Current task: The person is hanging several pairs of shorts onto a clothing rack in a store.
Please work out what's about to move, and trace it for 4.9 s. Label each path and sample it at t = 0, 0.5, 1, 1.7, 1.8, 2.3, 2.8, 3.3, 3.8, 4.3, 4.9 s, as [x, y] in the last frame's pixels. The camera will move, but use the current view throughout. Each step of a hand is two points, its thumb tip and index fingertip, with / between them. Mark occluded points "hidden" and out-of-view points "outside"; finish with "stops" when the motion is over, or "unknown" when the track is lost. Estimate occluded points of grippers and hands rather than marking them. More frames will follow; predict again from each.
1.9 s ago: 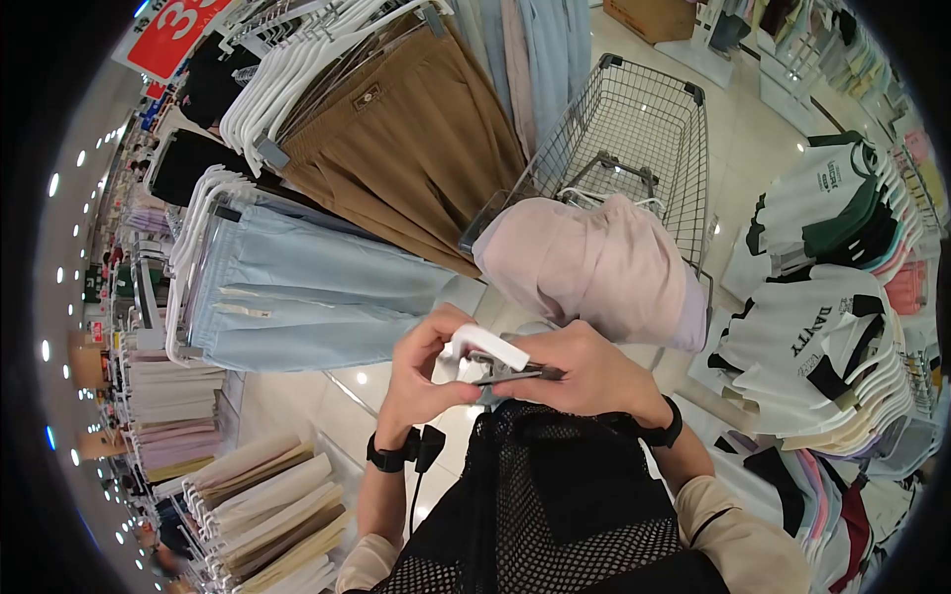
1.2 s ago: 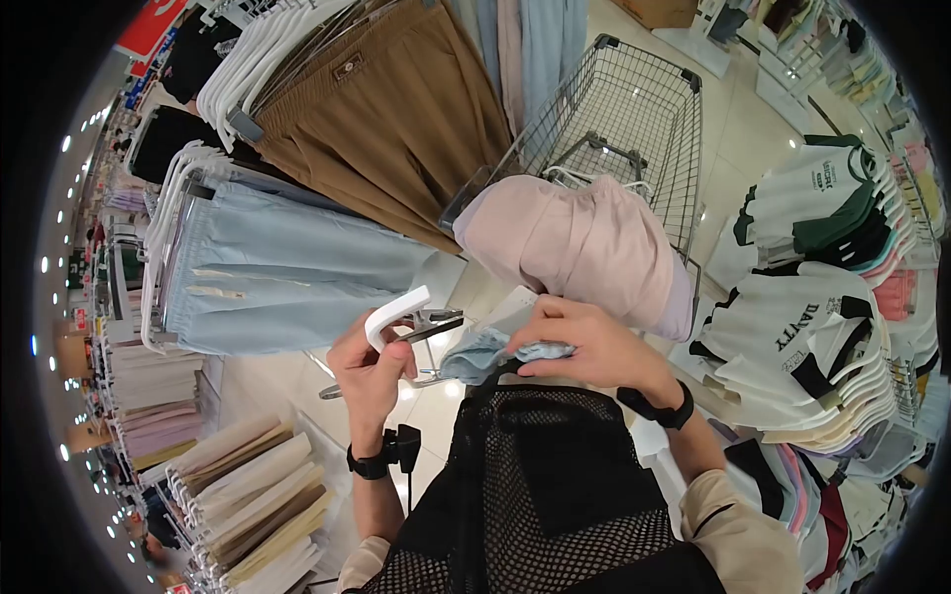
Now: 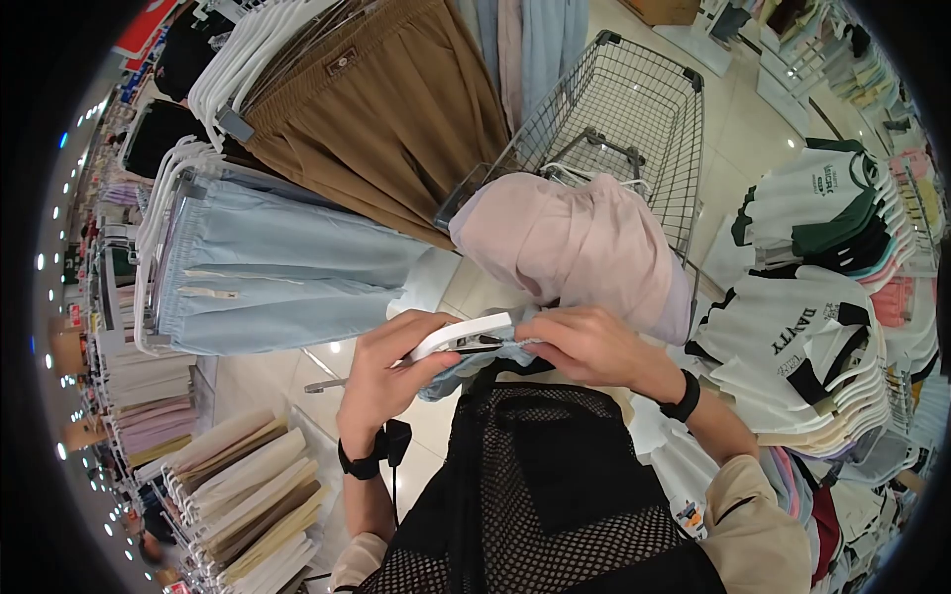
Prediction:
light blue drawstring shorts: [468, 367] [499, 321] [495, 328] [454, 361] [453, 361] [488, 332] [454, 340] [346, 314] [327, 390] [339, 371] [310, 318]
white clip hanger: [428, 345] [428, 341] [426, 323] [417, 318] [419, 318] [422, 317] [414, 295] [332, 347] [272, 424] [283, 368] [208, 298]
left hand: [456, 360]/[452, 326] [462, 345]/[461, 306] [460, 335]/[453, 298] [448, 338]/[450, 305] [451, 337]/[454, 302] [454, 325]/[446, 305] [444, 308]/[431, 297] [385, 342]/[348, 308] [309, 398]/[279, 342] [276, 453]/[249, 419] [194, 362]/[187, 337]
right hand: [536, 352]/[528, 336] [532, 331]/[529, 305] [522, 322]/[527, 285] [513, 346]/[520, 324] [515, 347]/[516, 321] [511, 313]/[513, 295] [491, 296]/[491, 277] [372, 360]/[343, 299] [296, 404]/[297, 386] [318, 361]/[330, 358] [215, 232]/[246, 252]

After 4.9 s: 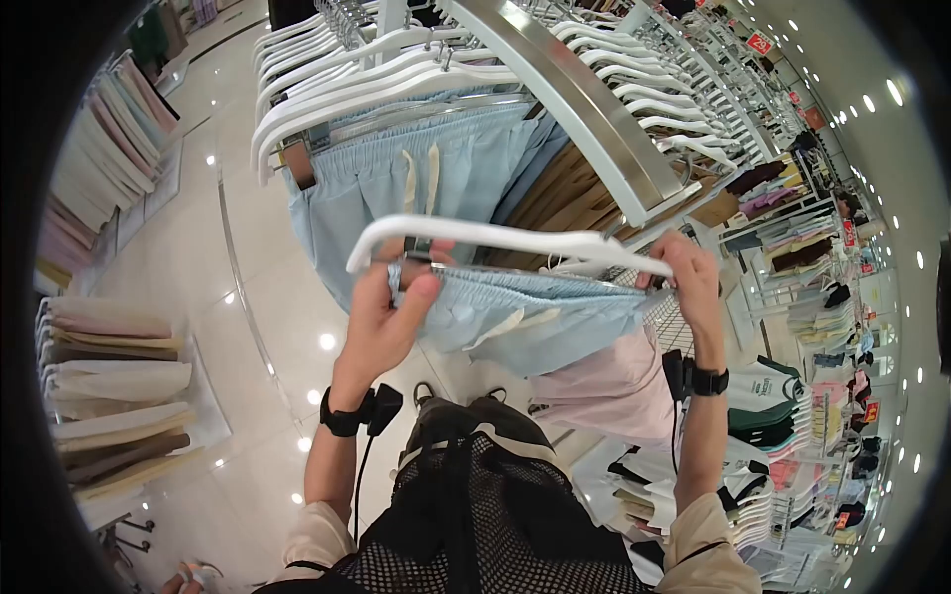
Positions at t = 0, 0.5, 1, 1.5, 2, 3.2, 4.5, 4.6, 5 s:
light blue drawstring shorts: [520, 322] [439, 237] [419, 217] [413, 222] stops
white clip hanger: [557, 245] [476, 112] [430, 103] [392, 86] stops
pink shorts: [609, 389] [609, 389] [609, 389] [609, 389] [609, 389] [639, 347] [567, 389] [576, 387] [590, 395]
left hand: [435, 280]/[430, 232] [326, 189]/[328, 160] [328, 198]/[314, 193] [471, 404]/[460, 374] [649, 332]/[651, 316] [699, 372]/[693, 322] [508, 354]/[499, 339] [525, 352]/[516, 335] [566, 373]/[561, 361]
right hand: [672, 243]/[654, 271] [596, 82]/[593, 114] [551, 116]/[567, 93] [625, 365]/[626, 343] [663, 336]/[662, 335] [736, 371]/[724, 333] [697, 426]/[697, 407] [705, 422]/[704, 400] [711, 422]/[716, 403]

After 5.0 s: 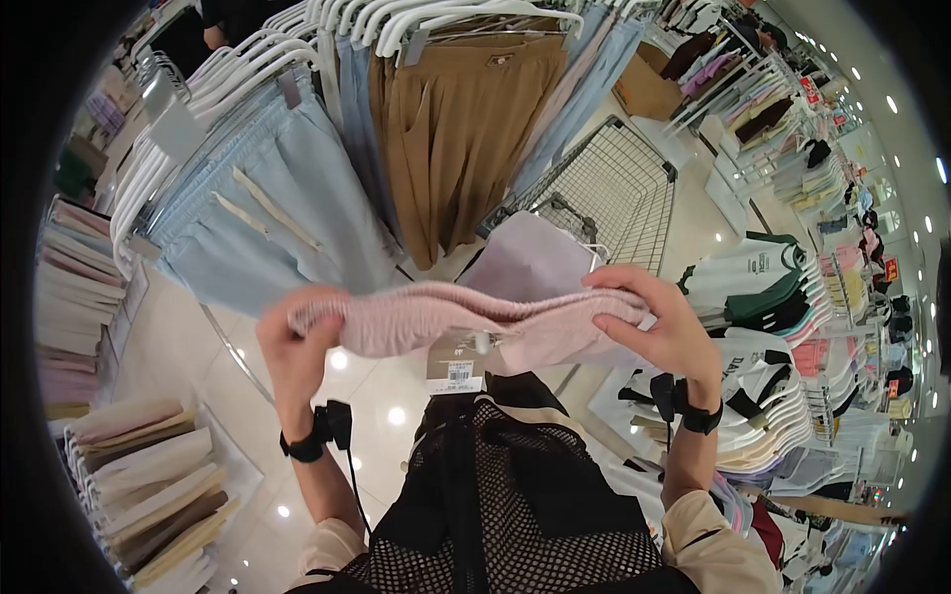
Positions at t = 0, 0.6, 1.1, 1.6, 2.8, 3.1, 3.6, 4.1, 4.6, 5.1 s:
pink shorts: [468, 327] [515, 390] [495, 360] [470, 400] [443, 372] [450, 360] [460, 339] [439, 367] [485, 356] [557, 308]
left hand: [336, 311]/[337, 300] [509, 505]/[544, 485] [538, 474]/[566, 447] [478, 436]/[475, 352] [386, 345]/[361, 323] [406, 319]/[375, 269] [440, 365]/[432, 318] [446, 375]/[438, 354] [427, 314]/[429, 290] [561, 217]/[556, 210]
right hand: [603, 320]/[596, 291] [594, 321]/[600, 306] [478, 332]/[481, 315] [472, 414]/[456, 404] [552, 409]/[556, 396] [529, 419]/[533, 413] [468, 372]/[438, 342] [532, 352]/[523, 308] [630, 357]/[631, 348] [688, 267]/[685, 269]

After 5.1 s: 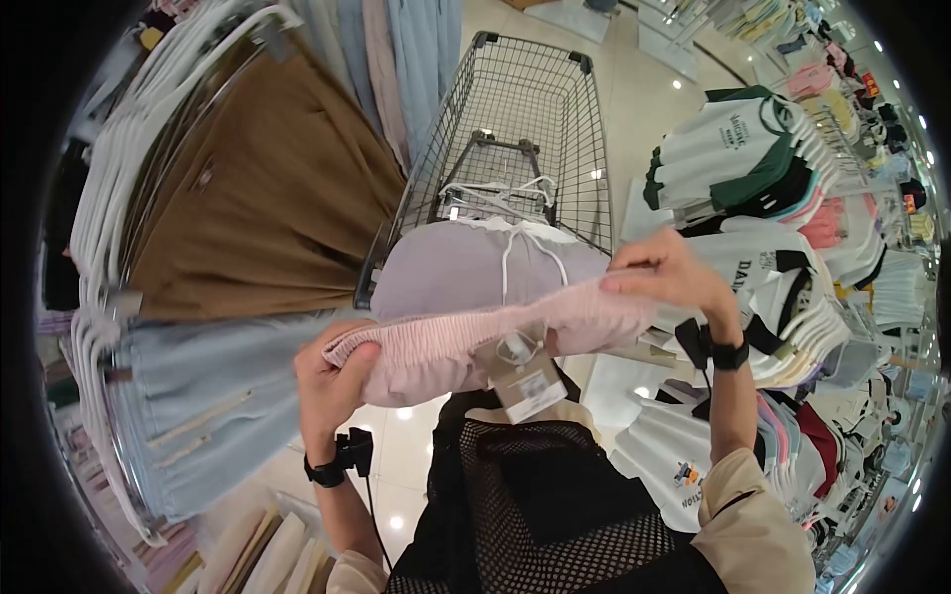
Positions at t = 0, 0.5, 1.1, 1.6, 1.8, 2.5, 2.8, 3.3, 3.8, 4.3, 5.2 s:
pink shorts: [483, 345] [492, 271] [488, 269] [473, 284] [416, 397] [342, 556] [354, 545] [403, 515] [426, 509] [423, 469] [510, 436]
white clip hanger: [495, 195] [495, 195] [489, 181] [473, 195] [414, 341] [346, 453] [366, 438] [388, 455] [418, 443] [566, 331] [578, 369]
left hand: [376, 342]/[371, 325] [408, 247]/[401, 250] [404, 251]/[398, 248] [398, 281]/[402, 273] [370, 408]/[363, 393] [341, 549]/[333, 542] [363, 538]/[359, 532] [404, 510]/[414, 493] [424, 505]/[431, 482] [421, 449]/[388, 439] [483, 441]/[480, 415]
right hand: [611, 286]/[611, 282] [512, 205]/[518, 201] [501, 188]/[505, 182] [547, 222]/[541, 229] [516, 359]/[507, 361] [453, 457]/[438, 438] [469, 420]/[467, 417] [486, 460]/[468, 392] [435, 470]/[401, 433] [576, 361]/[574, 294] [572, 404]/[583, 376]

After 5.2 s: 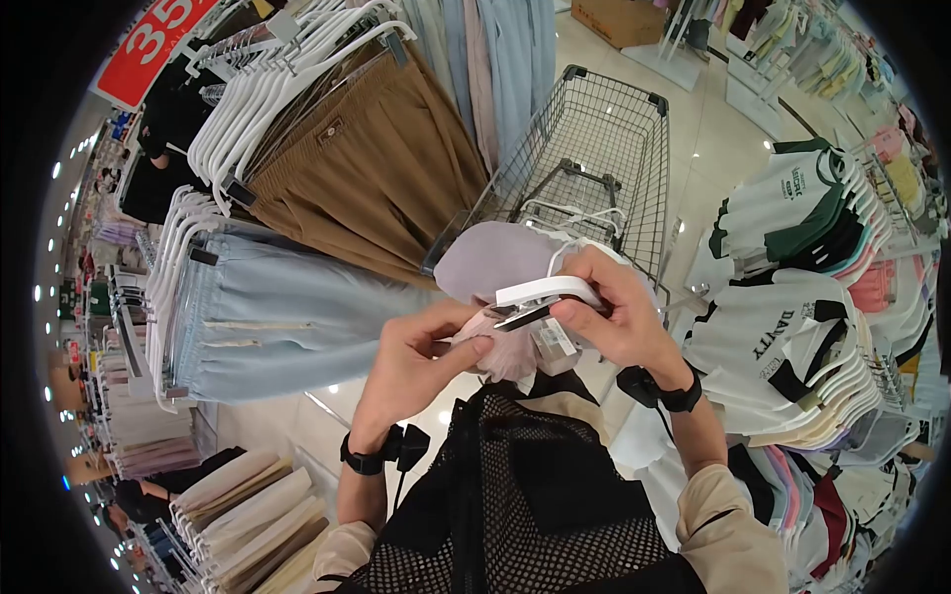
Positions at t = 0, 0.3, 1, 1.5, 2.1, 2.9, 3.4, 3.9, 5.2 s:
pink shorts: [505, 346] [510, 352] [520, 363] [527, 365] [508, 344] [439, 383] [446, 360] [444, 372] [332, 437]
white clip hanger: [562, 290] [558, 292] [561, 314] [562, 307] [510, 274] [433, 269] [439, 302] [456, 320] [304, 393]
left hand: [482, 341]/[486, 322] [491, 346]/[485, 322] [488, 346]/[491, 337] [501, 342]/[499, 335] [480, 333]/[461, 312] [331, 426]/[288, 359] [316, 387]/[326, 369] [370, 406]/[386, 403] [323, 433]/[307, 416]
right hand: [551, 313]/[568, 301] [550, 316]/[566, 308] [545, 339]/[566, 328] [545, 332]/[551, 318] [570, 389]/[577, 382] [492, 290]/[476, 282] [577, 314]/[531, 288] [497, 300]/[496, 300] [339, 437]/[329, 408]

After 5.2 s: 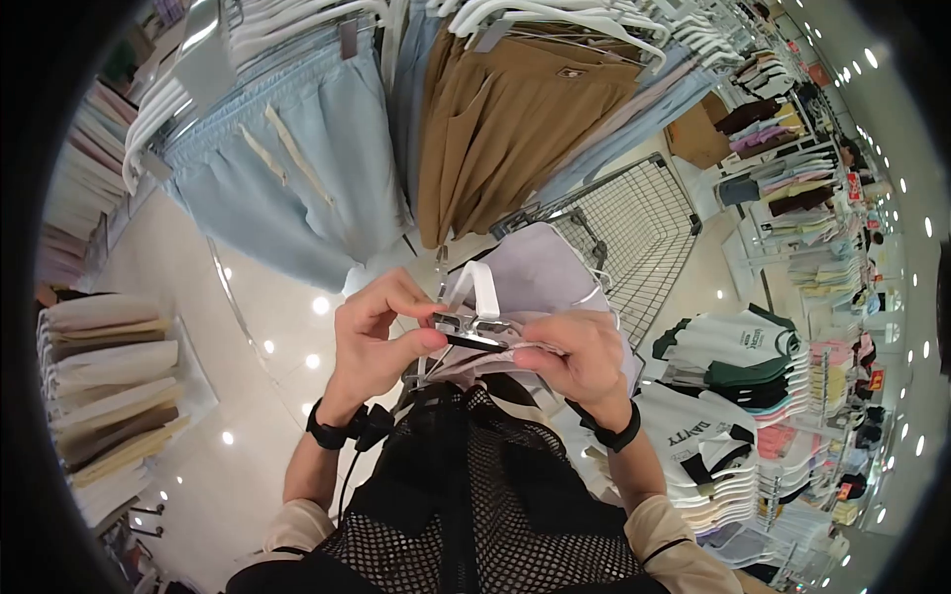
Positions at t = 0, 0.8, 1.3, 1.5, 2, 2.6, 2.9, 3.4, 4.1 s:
pink shorts: [483, 361] [438, 336] [424, 317] [417, 312] [443, 338] [405, 365] [411, 370] [373, 341] [343, 256]
white clip hanger: [468, 290] [417, 284] [416, 258] [415, 253] [399, 286] [367, 294] [382, 307] [357, 286] [370, 155]
left hand: [450, 348]/[438, 318] [421, 342]/[408, 309] [404, 297]/[404, 265] [405, 267]/[409, 237] [459, 317]/[468, 276] [454, 354]/[457, 314] [456, 362]/[462, 332] [447, 357]/[444, 331] [231, 219]/[235, 193]
right hand: [499, 364]/[526, 328] [450, 309]/[481, 308] [459, 292]/[470, 282] [469, 303]/[481, 283] [503, 320]/[513, 221] [472, 330]/[460, 251] [467, 341]/[478, 297] [475, 304]/[465, 292] [593, 199]/[580, 186]

